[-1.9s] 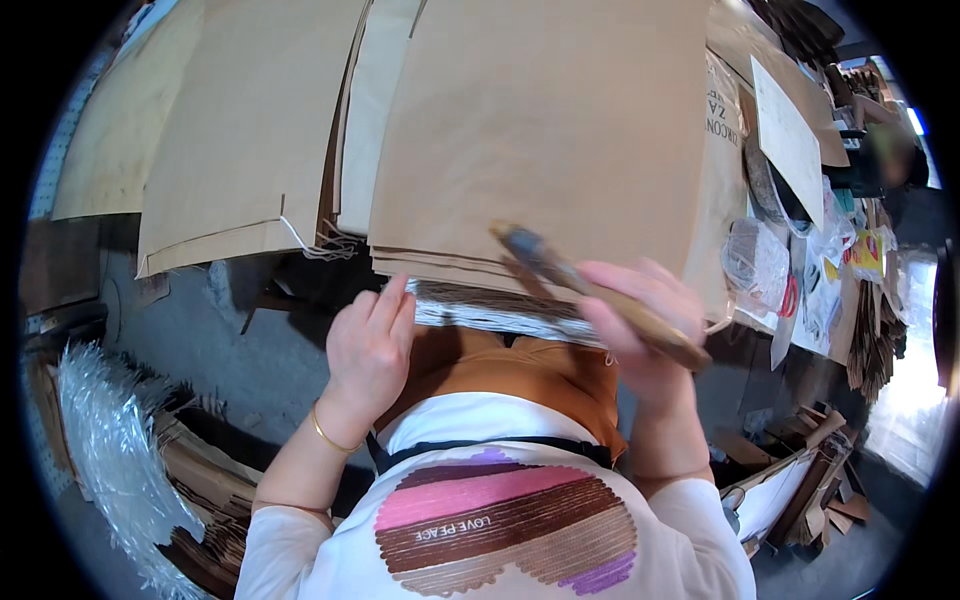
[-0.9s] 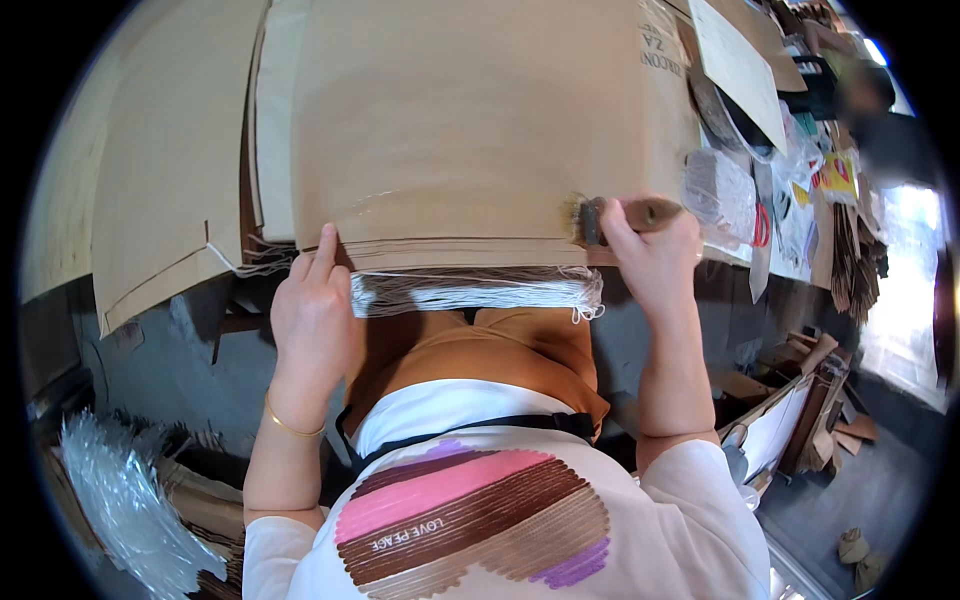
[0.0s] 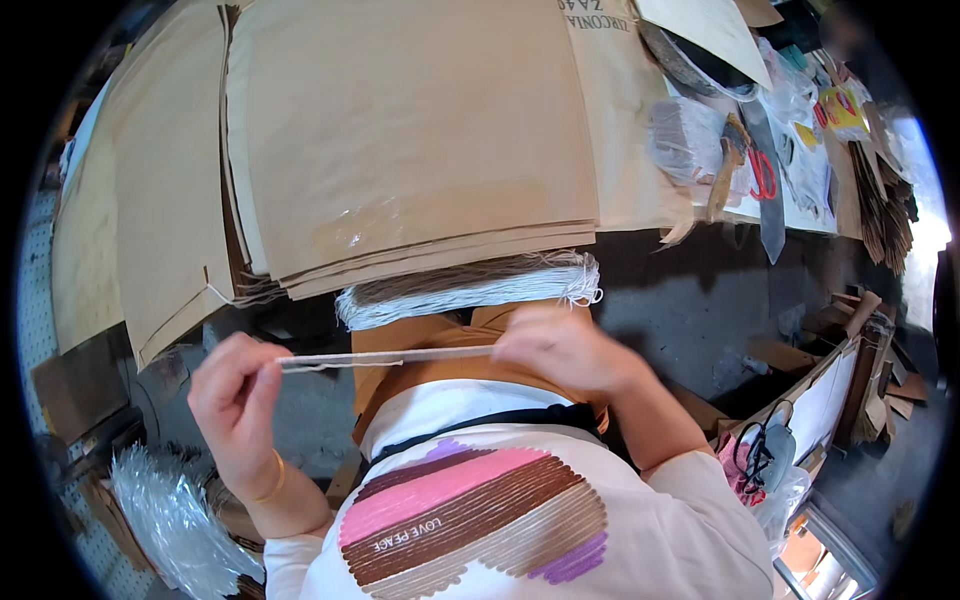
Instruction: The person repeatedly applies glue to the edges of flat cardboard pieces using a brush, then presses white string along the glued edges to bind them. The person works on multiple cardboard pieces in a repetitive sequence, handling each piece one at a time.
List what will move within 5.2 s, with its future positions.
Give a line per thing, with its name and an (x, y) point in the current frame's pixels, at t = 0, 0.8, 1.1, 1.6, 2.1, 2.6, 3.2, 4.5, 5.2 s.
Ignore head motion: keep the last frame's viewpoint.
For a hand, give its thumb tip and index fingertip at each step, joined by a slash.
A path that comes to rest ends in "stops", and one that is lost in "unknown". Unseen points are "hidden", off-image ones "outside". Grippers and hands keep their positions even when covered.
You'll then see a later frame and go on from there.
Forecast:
wooden-handled glue brush: (725, 172) (725, 172) (725, 172) (725, 172) (725, 172) (725, 172) (725, 172) (725, 172) (747, 192)
flat brown paper bag: (413, 120) (413, 120) (403, 119) (402, 106) (413, 111) (395, 81) (392, 70) (172, 188) (164, 212)
length of white string: (387, 355) (446, 212) (447, 212) (508, 205) (573, 201) (567, 188) (560, 174) (231, 275) (231, 275)
left hand: (278, 361)/(279, 357) (298, 246)/(294, 242) (306, 267)/(318, 239) (307, 230)/(297, 229) (387, 265)/(316, 200) (317, 249)/(277, 214) (322, 245)/(275, 211) (174, 301)/(159, 306) (406, 312)/(406, 309)
right hand: (516, 344)/(502, 337) (574, 216)/(595, 208) (558, 199)/(577, 188) (540, 171)/(550, 170) (462, 233)/(494, 160) (566, 190)/(588, 157) (571, 186)/(586, 166) (439, 289)/(420, 268) (767, 190)/(770, 186)

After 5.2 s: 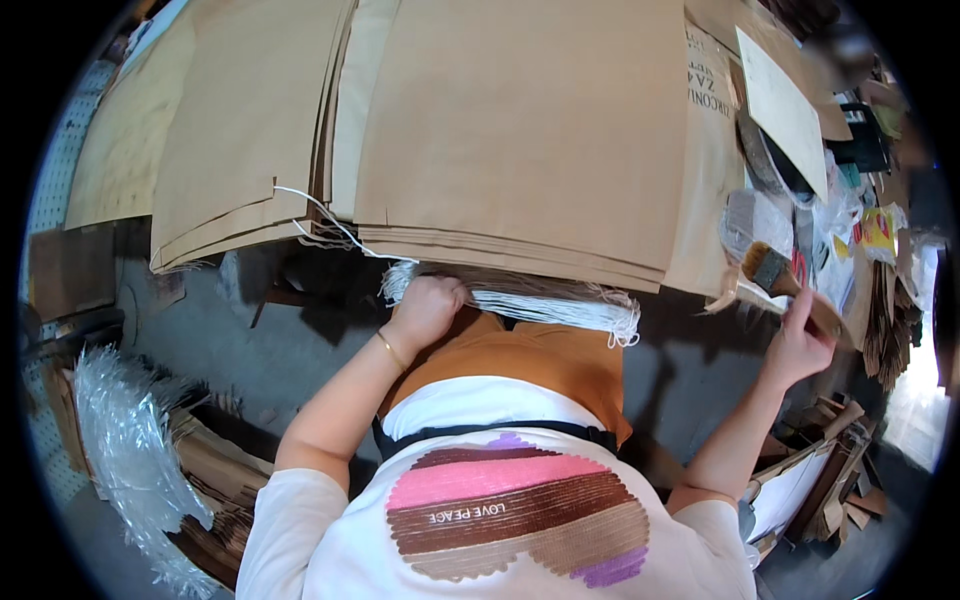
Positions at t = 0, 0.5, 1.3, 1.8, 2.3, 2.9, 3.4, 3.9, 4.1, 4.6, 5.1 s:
wooden-handled glue brush: (790, 289) (472, 209) (581, 223) (661, 230) (783, 245) (774, 253) stops
length of white string: hidden hidden hidden hidden hidden (525, 348) (516, 322) (541, 214) stops
left hand: (459, 302)/(459, 300) (408, 294)/(404, 273) (408, 268)/(402, 266) (405, 270)/(401, 272) (409, 272)/(402, 274) (370, 337)/(362, 330) (305, 296)/(303, 288) (392, 197)/(390, 190) (390, 203)/(388, 198) (395, 217)/(412, 200) (399, 225)/(420, 204)
right hand: (806, 293)/(809, 290) (455, 205)/(460, 201) (529, 197)/(542, 206) (642, 216)/(648, 220) (778, 268)/(782, 242) (667, 379)/(665, 367) (705, 348)/(697, 332) (672, 251)/(676, 254) (668, 248)/(675, 246) (637, 252)/(665, 256) (646, 251)/(670, 244)

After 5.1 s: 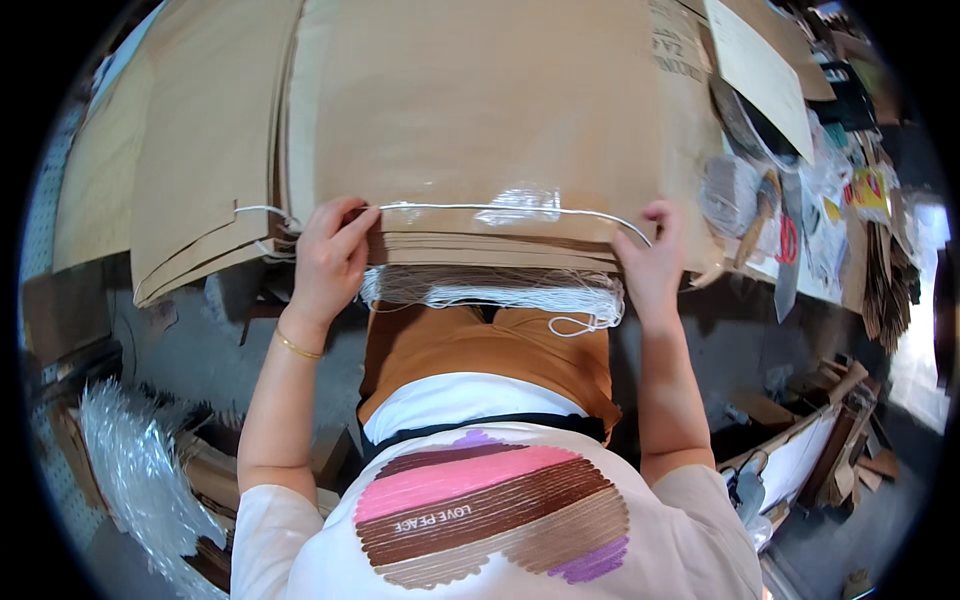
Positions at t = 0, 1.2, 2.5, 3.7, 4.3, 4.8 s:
wooden-handled glue brush: (758, 220) (758, 220) (758, 220) (800, 145) (809, 126) (444, 223)
flat brown paper bag: (487, 112) (491, 97) (184, 127) (220, 109) stops
length of white string: (502, 207) (674, 256) (240, 227) (267, 228) stops
length of white string: hidden hidden hidden (556, 332) (492, 330) hidden
left hand: (359, 232)/(375, 208) (409, 245)/(352, 170) (117, 273)/(114, 276) (509, 361)/(515, 355) (421, 357)/(422, 357) (346, 304)/(347, 295)
right hand: (620, 229)/(644, 219) (577, 221)/(634, 179) (253, 228)/(263, 196) (790, 134)/(790, 142) (809, 110)/(813, 128) (446, 231)/(434, 203)

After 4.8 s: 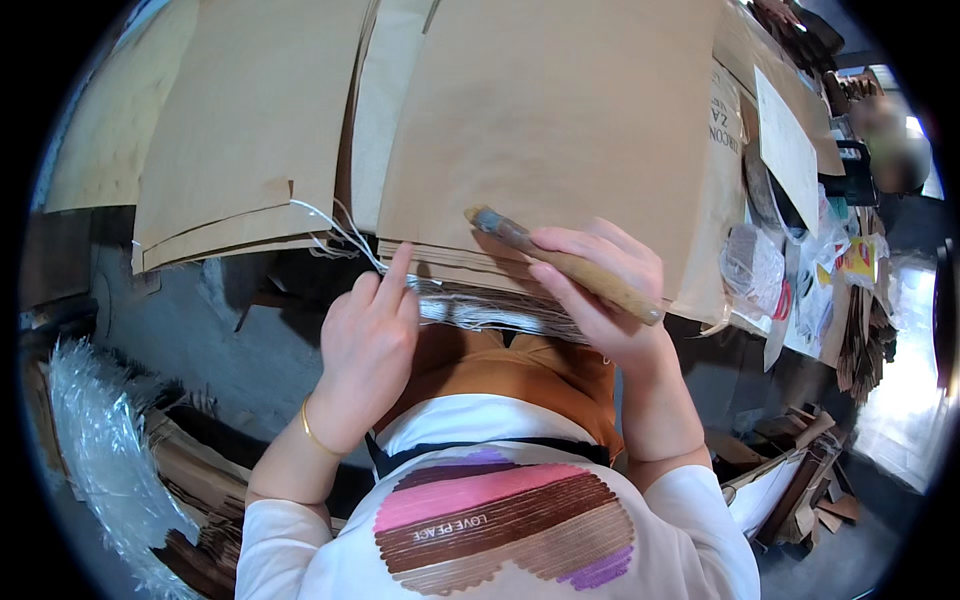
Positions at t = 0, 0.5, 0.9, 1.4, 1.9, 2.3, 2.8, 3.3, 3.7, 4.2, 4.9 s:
wooden-handled glue brush: (558, 262) (509, 236) (673, 263) (798, 287) (768, 301) stops
flat brown paper bag: (555, 127) (555, 127) (555, 127) (555, 127) (555, 127) (555, 127) (555, 127) (555, 127) (558, 138) (558, 136) (589, 89)
length of white string: hidden hidden hidden hidden (535, 384) (569, 239) (571, 241) (572, 242) (548, 239) (681, 278) (701, 274)
left hand: (398, 315)/(403, 305) (412, 300)/(415, 288) (404, 299)/(407, 287) (414, 291)/(410, 291) (453, 370)/(460, 361) (421, 208)/(422, 199) (415, 211)/(415, 203) (418, 222)/(428, 213) (435, 256)/(444, 213) (478, 232)/(471, 191) (407, 207)/(379, 164)
right hand: (544, 267)/(546, 240) (512, 237)/(516, 225) (664, 255)/(665, 261) (798, 294)/(799, 280) (572, 394)/(562, 383) (669, 273)/(670, 275) (664, 283)/(678, 278) (650, 282)/(676, 290) (644, 270)/(646, 265) (589, 248)/(618, 212) (688, 280)/(694, 254)

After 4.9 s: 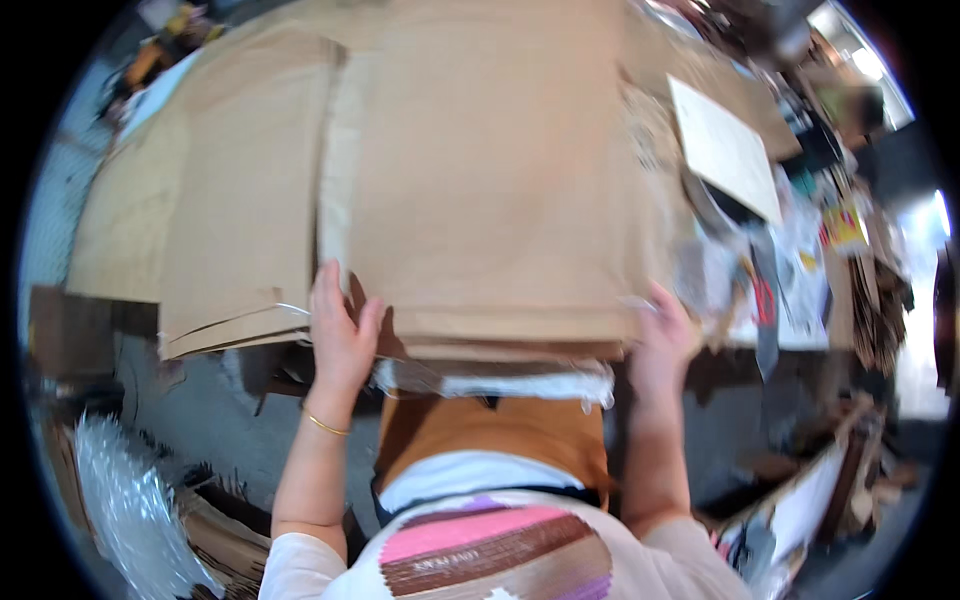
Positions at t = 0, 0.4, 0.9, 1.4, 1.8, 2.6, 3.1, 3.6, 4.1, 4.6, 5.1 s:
wooden-handled glue brush: (730, 307) (730, 307) (730, 307) (735, 298) (673, 355) (578, 301) (589, 306) (612, 295) (729, 289) stops
flat brown paper bag: (492, 165) (401, 153) (248, 195) stops
length of white string: (642, 303) (535, 314) (320, 326) (298, 314) stops
length of white string: hidden hidden hidden hidden hidden (438, 348) (434, 350) (433, 351) (452, 366) (482, 389) (501, 307)
left hand: (367, 301)/(339, 269) (258, 341)/(263, 346) (152, 321)/(150, 326) (424, 407)/(424, 404) (423, 400)/(429, 396) (395, 364)/(393, 358) (389, 363)/(387, 360) (394, 351)/(385, 359) (404, 373)/(393, 379) (335, 370)/(342, 367) (370, 302)/(368, 294)
right hand: (635, 312)/(638, 285) (545, 299)/(539, 279) (343, 351)/(334, 313) (740, 323)/(732, 289) (675, 338)/(678, 340) (568, 286)/(580, 300) (574, 279)/(579, 300) (597, 276)/(601, 293) (732, 300)/(730, 276) (616, 393)/(607, 384) (611, 307)/(620, 301)

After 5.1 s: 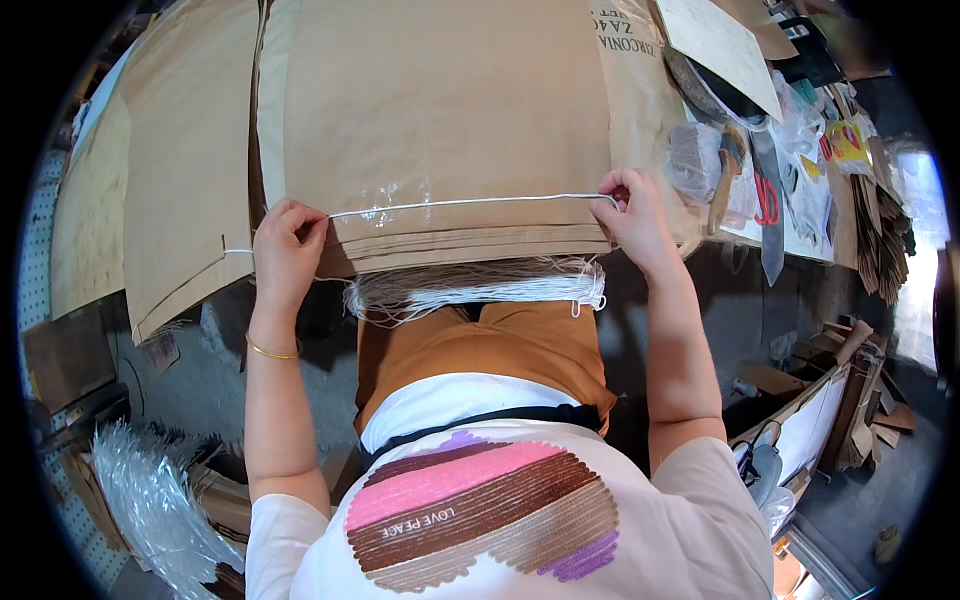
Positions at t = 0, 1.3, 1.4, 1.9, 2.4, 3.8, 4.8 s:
wooden-handled glue brush: (726, 180) (726, 180) (726, 180) (726, 180) (726, 180) (730, 172) (511, 189)
flat brown paper bag: (444, 117) (432, 90) (430, 91) (444, 92) (431, 40) (185, 191) (185, 191)
left hand: (321, 220)/(317, 213) (339, 219)/(327, 203) (336, 201)/(323, 198) (384, 235)/(323, 177) (315, 220)/(294, 210) (407, 321)/(408, 312) (362, 288)/(359, 270)
right hand: (595, 194)/(605, 186) (569, 177)/(576, 179) (568, 173)/(575, 170) (545, 203)/(590, 156) (646, 201)/(638, 167) (738, 217)/(724, 170) (488, 175)/(505, 190)

